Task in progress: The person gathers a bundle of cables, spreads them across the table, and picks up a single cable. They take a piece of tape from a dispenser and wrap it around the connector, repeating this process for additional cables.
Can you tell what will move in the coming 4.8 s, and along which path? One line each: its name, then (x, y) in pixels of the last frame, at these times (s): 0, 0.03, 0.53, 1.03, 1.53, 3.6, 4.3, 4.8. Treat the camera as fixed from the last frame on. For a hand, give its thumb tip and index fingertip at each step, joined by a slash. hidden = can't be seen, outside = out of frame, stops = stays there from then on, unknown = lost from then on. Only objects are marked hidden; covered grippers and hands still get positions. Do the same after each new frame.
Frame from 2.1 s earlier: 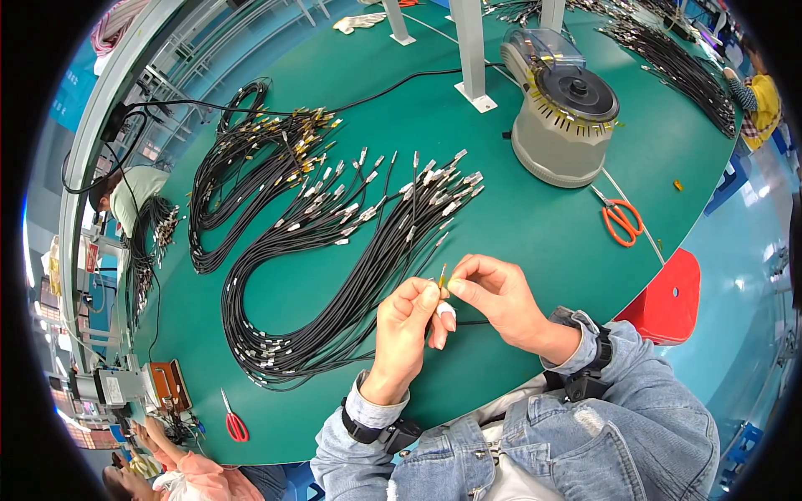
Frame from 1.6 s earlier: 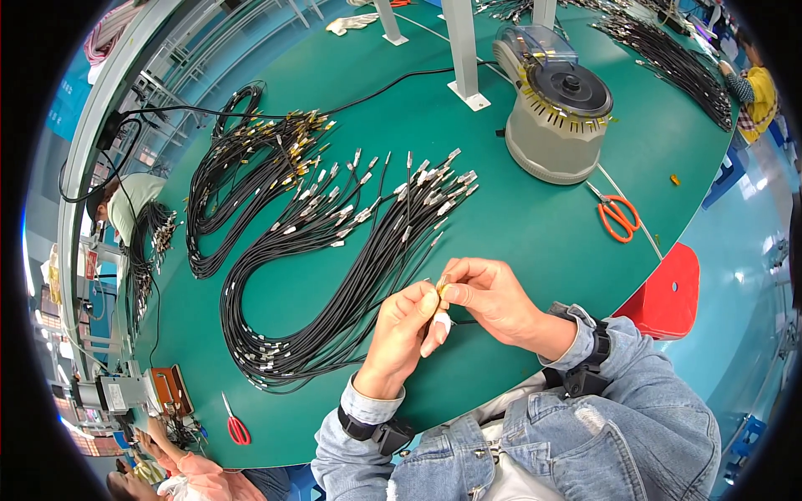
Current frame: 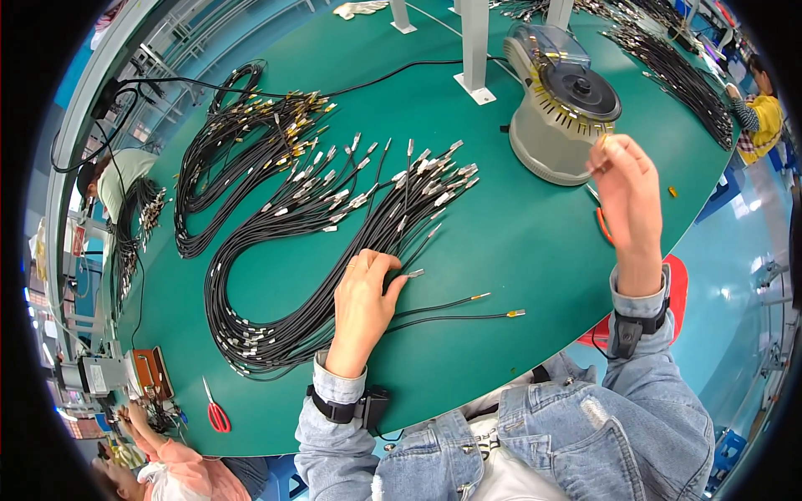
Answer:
bundle of black cables with silver connectors: (322, 304) (322, 304) (313, 316) (336, 305) (363, 299) (389, 304) stops
black cable with silver connector: (432, 308) (432, 308) (432, 308) (444, 258) (455, 210) (494, 292) stops
piece of yellow tape: (476, 297) (476, 297) (476, 297) (455, 261) (487, 176) (528, 279) stops
piece of yellow tape: (608, 139) (596, 146) (497, 219) (501, 217) (505, 215) hidden (506, 208) (509, 207)
left hand: (399, 280)/(391, 267) (398, 283)/(390, 269) (381, 290)/(369, 268) (349, 330)/(328, 286) (392, 302)/(378, 266) (419, 252)/(420, 240) (431, 264)/(428, 246) (430, 273)/(427, 250)
right hand: (618, 141)/(609, 146) (608, 149)/(600, 156) (504, 225)/(504, 232) (508, 223)/(508, 228) (510, 222)/(512, 228) unknown

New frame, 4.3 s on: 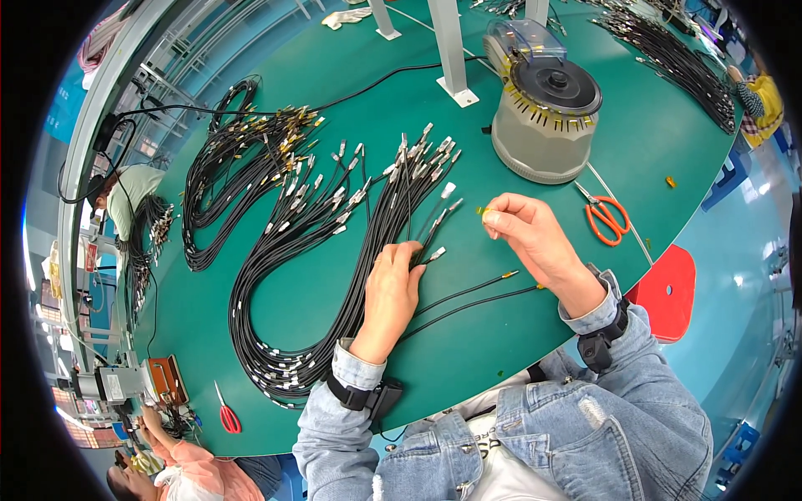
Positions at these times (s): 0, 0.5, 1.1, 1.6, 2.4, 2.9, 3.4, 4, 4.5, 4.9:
black cable with silver connector: hidden hidden hidden hidden (451, 224) (458, 241) (459, 243) (459, 245) (449, 242) (456, 244)
piece of yellow tape: (482, 213) (485, 212) (487, 210) (488, 209) (479, 224) (466, 236) (468, 234) (467, 238) stops
left hand: (419, 269)/(414, 252) (416, 279)/(411, 256) (408, 263)/(405, 255) (433, 274)/(429, 263) (452, 234)/(458, 228) (455, 247)/(459, 240) unknown

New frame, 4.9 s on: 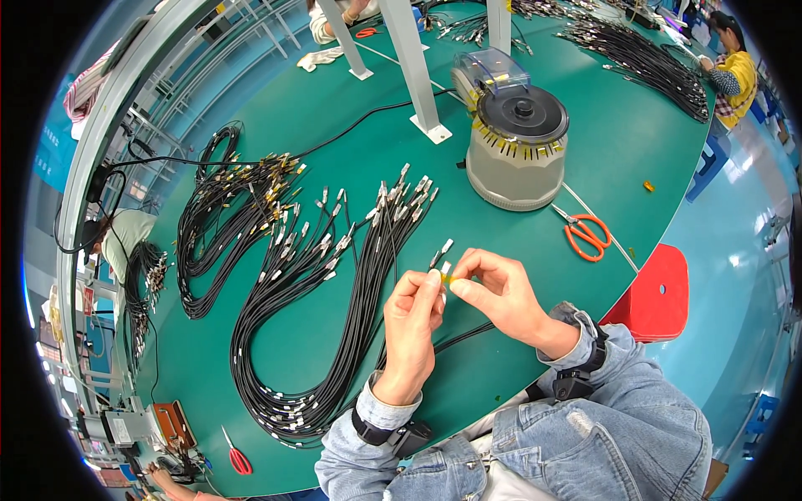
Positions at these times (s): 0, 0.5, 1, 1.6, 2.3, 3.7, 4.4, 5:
black cable with silver connector: (440, 282) (439, 280) (439, 280) (443, 283) (442, 286) (458, 317) stops
piece of yellow tape: (445, 279) (444, 271) (442, 272) (446, 275) (443, 278) (492, 275) stops
left hand: (431, 276)/(437, 287) (442, 284)/(428, 256) (441, 284)/(439, 272) (438, 286)/(449, 290) (440, 287)/(457, 297) (428, 307)/(422, 295) (438, 280)/(442, 276) (439, 280)/(440, 271)
right hand: (458, 285)/(454, 287) (458, 283)/(455, 282) (457, 284)/(453, 284) (457, 285)/(454, 286) (460, 273)/(453, 273) (527, 203)/(513, 210) (574, 137)/(566, 145) (563, 150)/(558, 155)

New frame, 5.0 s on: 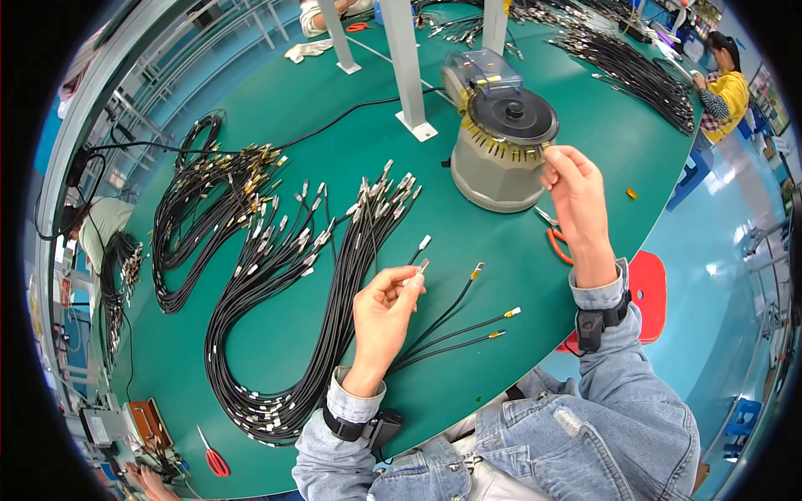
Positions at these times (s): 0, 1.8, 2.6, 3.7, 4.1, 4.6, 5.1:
black cable with silver connector: (417, 273) (417, 290) (421, 289) (424, 288) (420, 286) stops
piece of yellow tape: (544, 150) (423, 279) (428, 279) (427, 280) stops
left hand: (420, 279)/(421, 270) (420, 290)/(415, 286) (418, 293)/(413, 275) (416, 293)/(416, 276) stops
right hand: (551, 152)/(545, 158) (431, 289)/(431, 289) (431, 284)/(433, 290) (432, 290)/(433, 293) (432, 288)/(434, 294) (431, 286)/(431, 290) (430, 289)/(427, 291)

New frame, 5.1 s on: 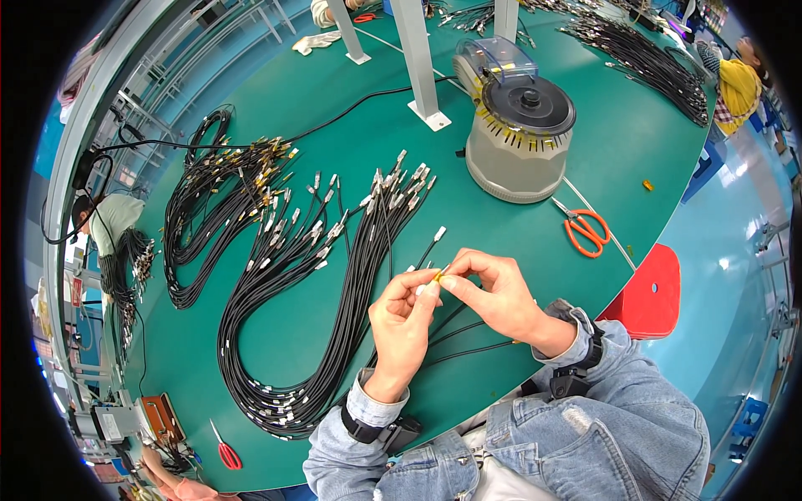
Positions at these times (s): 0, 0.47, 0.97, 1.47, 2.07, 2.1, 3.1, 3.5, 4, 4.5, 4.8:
black cable with silver connector: (435, 283) (437, 282) (429, 275) (425, 272) (433, 278) (433, 278) (443, 287) (444, 284) (448, 285) (437, 312) (437, 312)
piece of yellow tape: (439, 277) (441, 276) (435, 269) (427, 265) (435, 271) (435, 272) (446, 276) (448, 277) (452, 274) (455, 263) (455, 263)
left hand: (434, 287)/(435, 273) (434, 284)/(438, 269) (426, 279)/(433, 283) (421, 279)/(431, 282) (429, 282)/(442, 289) (429, 282)/(442, 289) (433, 285)/(452, 300) (432, 284)/(451, 302) (442, 288)/(457, 301) (400, 301)/(396, 291) (396, 297)/(389, 295)
right hand: (447, 283)/(444, 285) (449, 279)/(446, 283) (445, 276)/(435, 270) (449, 274)/(441, 256) (447, 277)/(443, 277) (447, 277)/(443, 278) (450, 270)/(440, 272) (449, 274)/(441, 284) (457, 274)/(445, 282) (537, 226)/(524, 230) (581, 144)/(568, 149)

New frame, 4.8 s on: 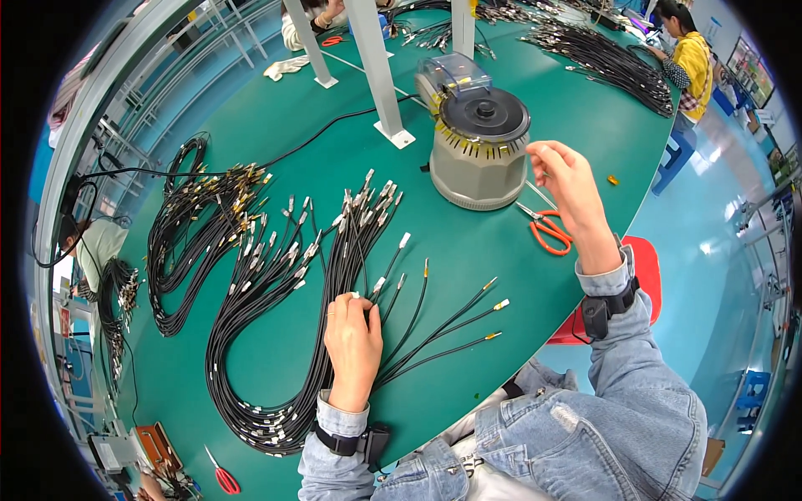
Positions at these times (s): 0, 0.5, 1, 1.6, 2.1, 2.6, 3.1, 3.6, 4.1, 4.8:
piece of yellow tape: hidden (502, 147) (434, 256) (405, 300) (405, 297) (406, 296) (406, 295) (397, 297) (397, 295) (403, 298)
left hand: (372, 311)/(365, 308) (376, 311)/(367, 305) (392, 312)/(385, 302) (396, 305)/(401, 299) (399, 309)/(404, 303) (401, 309)/(404, 304) (397, 302)/(402, 309) (382, 297)/(394, 308) (392, 300)/(398, 309) (396, 308)/(406, 312)
right hand: (537, 147)/(526, 153) (510, 140)/(506, 153) (441, 255)/(441, 258) (410, 308)/(415, 308) (410, 301)/(415, 304) (410, 302)/(417, 305) (413, 304)/(416, 306) (410, 301)/(406, 297) (410, 302)/(413, 305) (410, 304)/(413, 306)

